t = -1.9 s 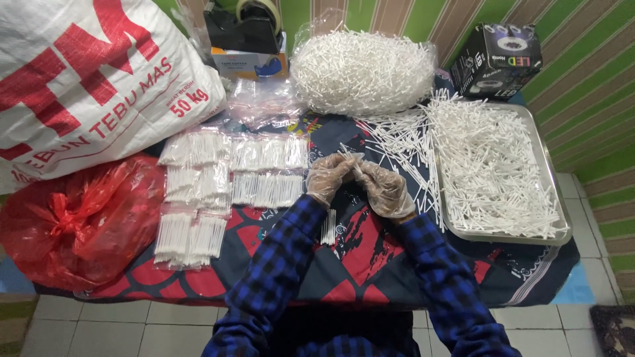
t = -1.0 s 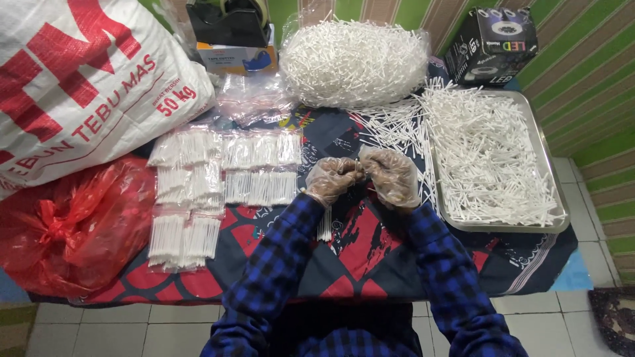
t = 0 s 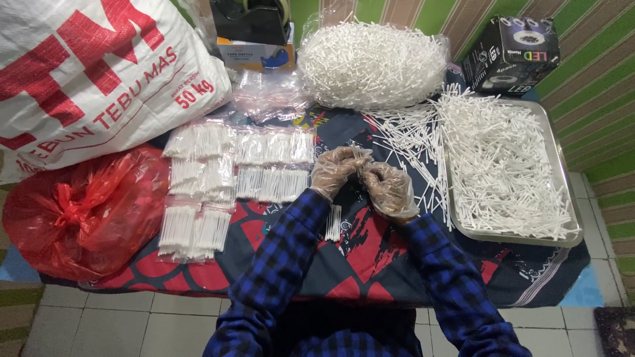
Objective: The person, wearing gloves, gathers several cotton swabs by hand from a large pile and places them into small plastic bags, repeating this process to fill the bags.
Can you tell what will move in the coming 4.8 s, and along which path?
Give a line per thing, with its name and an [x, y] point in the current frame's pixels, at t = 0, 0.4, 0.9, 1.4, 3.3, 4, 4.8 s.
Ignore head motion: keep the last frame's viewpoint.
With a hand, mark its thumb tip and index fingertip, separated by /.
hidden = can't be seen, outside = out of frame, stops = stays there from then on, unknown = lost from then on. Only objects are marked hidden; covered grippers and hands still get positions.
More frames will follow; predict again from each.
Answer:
left hand: [367, 158]/[363, 148] [370, 169]/[372, 160] [369, 175]/[371, 166] [362, 174]/[374, 151] [336, 199]/[344, 191] [363, 168]/[370, 160] [372, 157]/[371, 149]
right hand: [367, 165]/[368, 165] [376, 157]/[376, 151] [371, 163]/[368, 149] [369, 171]/[369, 164] [402, 160]/[414, 157] [410, 150]/[415, 150] [389, 146]/[397, 126]

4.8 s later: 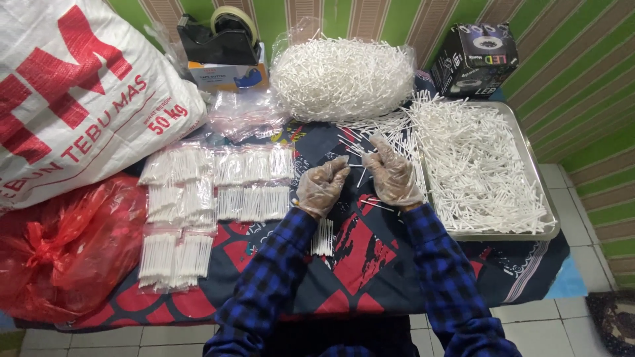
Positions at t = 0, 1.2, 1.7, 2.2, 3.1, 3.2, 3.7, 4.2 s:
small bunch of cotton swabs: [354, 166] [341, 170] [336, 170] [342, 170] [342, 172] [343, 171] [345, 171] [350, 182]
left hand: [350, 169]/[348, 161] [346, 168]/[343, 163] [333, 157]/[330, 155] [342, 168]/[341, 162] [345, 175]/[348, 166] [346, 176]/[348, 167] [354, 181]/[352, 170] [358, 188]/[355, 178]
right hand: [364, 158]/[371, 138] [349, 166]/[348, 161] [340, 178]/[335, 173] [349, 172]/[347, 166] [354, 163]/[349, 156] [357, 161]/[353, 149] [362, 158]/[361, 146] [350, 169]/[351, 157]

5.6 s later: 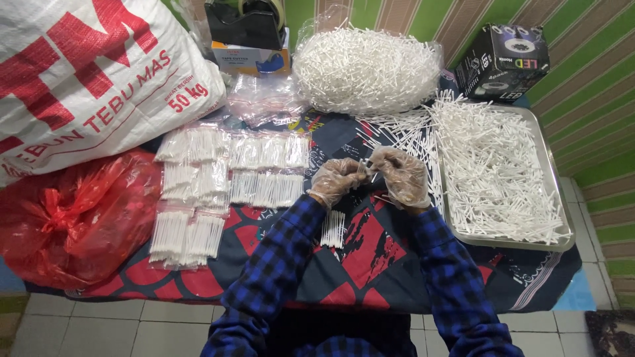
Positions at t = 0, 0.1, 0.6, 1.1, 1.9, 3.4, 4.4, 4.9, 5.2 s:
small bunch of cotton swabs: [364, 169] [361, 166] [352, 158] [361, 160] [360, 166] [358, 169] hidden hidden hidden
left hand: [368, 178]/[369, 169] [368, 171]/[367, 164] [358, 159]/[354, 148] [363, 171]/[366, 161] [362, 173]/[363, 166] [362, 172]/[362, 135] [309, 239]/[307, 233] [304, 232]/[307, 229] [295, 230]/[307, 229]
right hand: [377, 157]/[376, 153] [380, 150]/[384, 148] [360, 164]/[360, 164] [376, 153]/[381, 149] [373, 161]/[359, 150] [360, 180]/[360, 172] [347, 258]/[337, 239] [338, 254]/[340, 236] [335, 258]/[341, 242]

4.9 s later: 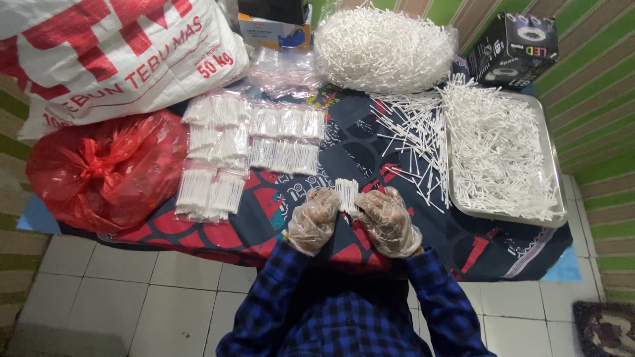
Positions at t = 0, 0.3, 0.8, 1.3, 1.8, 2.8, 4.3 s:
small clear plastic bag: hidden hidden hidden hidden [278, 76] [345, 102] [355, 132]
left hand: [319, 196]/[324, 193] [311, 194]/[323, 193] [310, 174]/[277, 195] [257, 80]/[257, 89] [266, 84]/[260, 82] [341, 103]/[344, 91] [341, 130]/[347, 131]
right hand: [352, 215]/[354, 199] [349, 218]/[355, 204] [345, 196]/[356, 194] [317, 93]/[306, 84] [294, 68]/[296, 68] [347, 100]/[343, 98] [366, 127]/[360, 127]

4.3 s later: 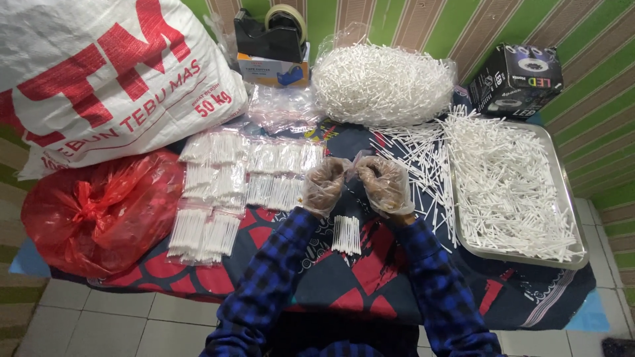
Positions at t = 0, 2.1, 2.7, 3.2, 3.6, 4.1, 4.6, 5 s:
small clear plastic bag: [352, 171] [357, 180] [327, 178] [331, 185] [331, 186] [334, 189] [338, 191] [347, 199]
few white cotton swabs: hidden hidden hidden hidden [353, 230] [368, 213] [375, 206] [365, 197]
left hand: [338, 168]/[344, 170] [338, 170]/[344, 171] [315, 176]/[306, 182] [319, 174]/[320, 184] [320, 177]/[309, 186] [320, 189]/[310, 197] [325, 186]/[317, 198] [336, 197]/[325, 203]
right hand: [363, 165]/[357, 166] [379, 171]/[367, 172] [355, 222]/[362, 227] [356, 227]/[364, 219] [358, 229]/[360, 215] [363, 215]/[362, 211] [368, 207]/[368, 202] [375, 202]/[383, 185]

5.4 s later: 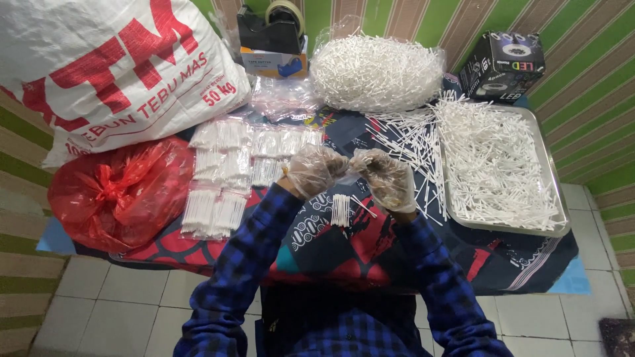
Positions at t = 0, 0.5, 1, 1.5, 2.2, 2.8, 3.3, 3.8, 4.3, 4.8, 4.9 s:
few white cotton swabs: hidden hidden hidden hidden hidden hidden [347, 207] [354, 200] [367, 168] [354, 168] [354, 168]
left hand: [344, 175]/[332, 180] [345, 171]/[335, 175] [350, 169]/[337, 174] [355, 175]/[344, 178] [357, 170]/[339, 177] [342, 167]/[329, 168] [337, 161]/[321, 163] [333, 154]/[314, 156] [342, 166]/[337, 172] [337, 161]/[328, 165] [344, 168]/[333, 169]
right hand: [349, 168]/[357, 155] [361, 168]/[371, 144] [367, 173]/[361, 165] [368, 167]/[369, 168] [365, 173]/[365, 168] [350, 200]/[354, 199] [349, 205]/[354, 199] [358, 202]/[356, 206] [374, 160]/[377, 156] [357, 157]/[367, 154] [358, 156]/[369, 154]

